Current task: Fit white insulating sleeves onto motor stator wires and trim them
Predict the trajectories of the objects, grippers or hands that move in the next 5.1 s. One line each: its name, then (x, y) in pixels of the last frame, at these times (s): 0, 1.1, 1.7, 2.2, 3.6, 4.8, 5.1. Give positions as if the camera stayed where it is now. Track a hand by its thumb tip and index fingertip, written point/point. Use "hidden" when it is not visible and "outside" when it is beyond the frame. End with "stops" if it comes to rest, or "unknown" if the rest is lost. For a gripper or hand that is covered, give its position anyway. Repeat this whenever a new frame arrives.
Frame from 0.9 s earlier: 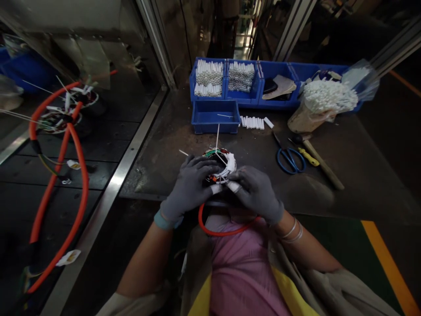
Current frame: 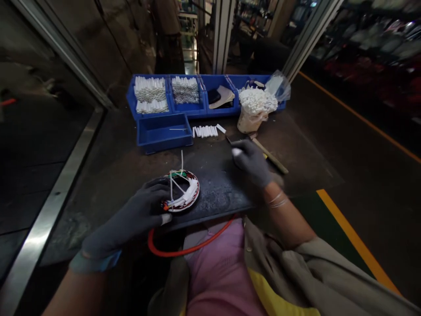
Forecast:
wooden-handled hammer: (266, 153) (223, 214) (226, 176) (271, 148) (271, 153) stops
blue-handled scissors: (240, 157) (240, 157) (240, 157) (240, 157) (233, 180) (224, 187) (213, 189)
right hand: (235, 153)/(231, 149) (238, 223)/(243, 219) (238, 198)/(242, 204) (274, 163)/(276, 166) (232, 184)/(234, 182) (225, 193)/(231, 184) (218, 195)/(223, 188)

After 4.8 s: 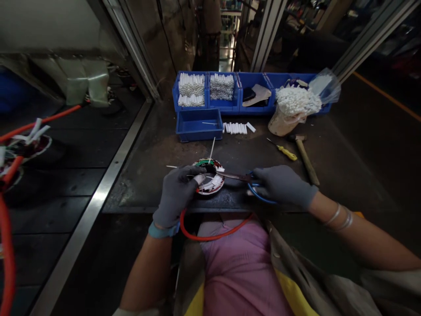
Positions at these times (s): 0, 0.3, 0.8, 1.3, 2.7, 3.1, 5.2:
motor stator with orange cable: (209, 177) (208, 176) (208, 177) (206, 178) (206, 178) (206, 178) (213, 167)
blue-handled scissors: (250, 182) (239, 181) (231, 183) (236, 187) (228, 171) (223, 176) hidden
bunch of white tie offcuts: hidden hidden hidden hidden (175, 176) (181, 137) hidden
left hand: (203, 174)/(206, 171) (211, 175)/(217, 171) (208, 175)/(211, 171) (189, 127)/(189, 112) (180, 176)/(182, 173) (185, 133)/(185, 130) (211, 160)/(211, 162)
right hand: (249, 188)/(256, 181) (242, 188)/(248, 182) (235, 191)/(240, 185) (231, 198)/(237, 193) (225, 180)/(233, 171) (220, 185)/(227, 177) (328, 185)/(321, 188)

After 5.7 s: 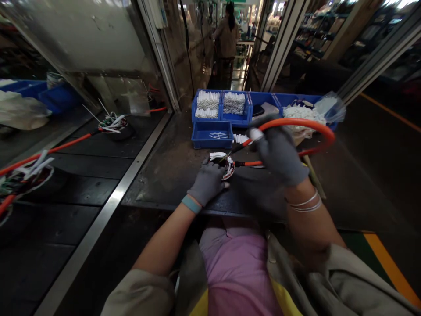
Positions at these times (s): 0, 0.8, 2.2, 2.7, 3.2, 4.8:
motor stator with orange cable: (220, 167) (217, 180) (213, 188) (214, 186) (212, 187) (175, 108)
wooden-handled hammer: (314, 176) (314, 176) (314, 176) (291, 177) (252, 197) (307, 166)
left hand: (228, 185)/(225, 173) (225, 187)/(219, 183) (229, 201)/(217, 202) (232, 195)/(222, 197) (231, 196)/(221, 197) (192, 94)/(184, 90)
right hand: (255, 132)/(251, 131) (212, 183)/(203, 164) (301, 199)/(299, 193) (293, 191)/(284, 198) (264, 210)/(262, 222) (308, 163)/(306, 160)

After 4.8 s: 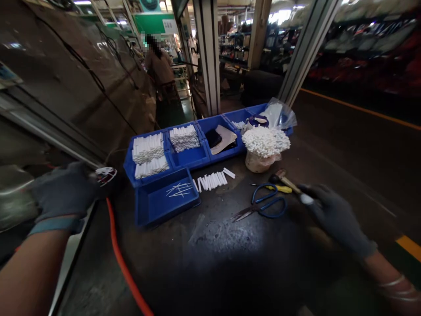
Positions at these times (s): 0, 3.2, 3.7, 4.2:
wooden-handled hammer: (294, 187) (308, 202) stops
worn cardboard pad: (223, 139) hidden hidden (138, 163)

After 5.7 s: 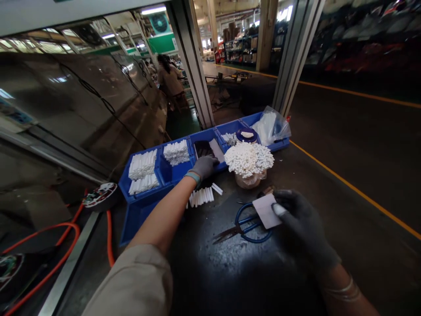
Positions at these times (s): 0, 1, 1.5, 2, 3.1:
worn cardboard pad: (212, 150) hidden hidden hidden outside
small pink card: (267, 211) outside outside hidden outside
left hand: (213, 167)/(220, 165) outside outside unknown
right hand: (275, 204)/(275, 197) outside outside unknown

